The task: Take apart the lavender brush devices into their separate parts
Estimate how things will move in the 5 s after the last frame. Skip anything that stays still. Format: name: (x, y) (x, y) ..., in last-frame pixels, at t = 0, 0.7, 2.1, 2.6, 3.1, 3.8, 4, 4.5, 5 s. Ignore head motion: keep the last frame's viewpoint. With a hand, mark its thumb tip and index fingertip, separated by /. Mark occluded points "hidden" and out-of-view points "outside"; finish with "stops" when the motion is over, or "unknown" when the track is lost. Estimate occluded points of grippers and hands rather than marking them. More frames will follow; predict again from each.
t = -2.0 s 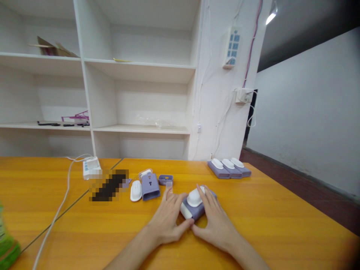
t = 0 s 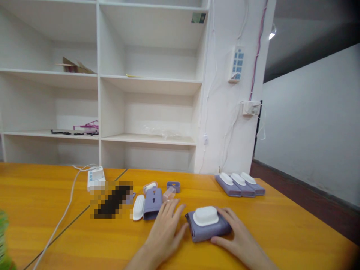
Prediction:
lavender device body with white brush: (206, 224) (202, 235) (203, 238) (203, 240) (202, 239) (202, 235) (202, 235) (197, 233) (193, 232)
lavender end cap: (224, 221) hidden (226, 236) (224, 237) (224, 236) (221, 232) (221, 231) (234, 226) (232, 229)
left hand: (183, 226)/(187, 207) (199, 265)/(198, 218) (206, 269)/(195, 217) outside/(195, 214) outside/(198, 224) (204, 266)/(195, 222) (203, 266)/(195, 222) (199, 263)/(193, 222) (194, 254)/(189, 220)

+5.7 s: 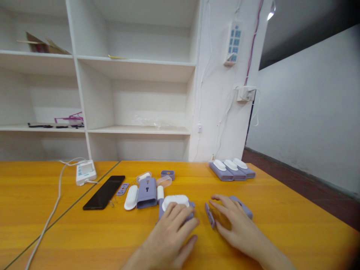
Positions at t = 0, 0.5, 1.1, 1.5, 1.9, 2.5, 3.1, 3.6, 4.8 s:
lavender end cap: (242, 207) (242, 207) (242, 207) (242, 207) (234, 218) (229, 225) (223, 234) (220, 237) (197, 234)
flat lavender pusher plate: (210, 215) (205, 238) (197, 232) (193, 230) (193, 236) (190, 224) (160, 188) (182, 186) (182, 186)
metal coil spring: (220, 215) (216, 231) (209, 230) (199, 228) (199, 228) (203, 234) (198, 237) (210, 206) (225, 207)
left hand: (190, 237)/(200, 223) (203, 251)/(208, 224) (200, 220)/(195, 213) (193, 211)/(197, 231) (194, 215)/(198, 230) (191, 232)/(197, 213) (165, 187)/(163, 174) (187, 221)/(192, 210) (201, 256)/(194, 209)
right hand: (219, 218)/(209, 205) (203, 235)/(204, 241) (202, 233)/(198, 226) (206, 232)/(199, 229) (212, 238)/(200, 234) (201, 238)/(193, 227) (203, 230)/(199, 218) (208, 216)/(210, 215) (198, 228)/(199, 230)

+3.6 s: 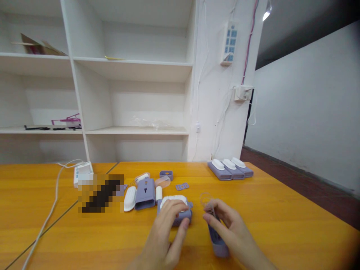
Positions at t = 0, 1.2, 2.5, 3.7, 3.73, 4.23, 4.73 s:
lavender device body with white brush: (174, 209) (174, 209) (174, 209) (191, 235) stops
lavender end cap: (218, 237) (195, 234) (157, 185) (158, 180) stops
metal coil spring: (208, 205) (221, 206) (208, 192) (192, 192) stops
left hand: (184, 221)/(190, 210) (199, 256)/(192, 209) (163, 190)/(160, 178) (189, 225)/(178, 204) (189, 225)/(179, 204) outside/(189, 207) (202, 254)/(185, 205)
right hand: (205, 216)/(208, 215) (196, 228)/(197, 230) (209, 203)/(212, 211) (194, 255)/(195, 206) (195, 261)/(195, 207) (199, 258)/(195, 204) (197, 239)/(193, 204)

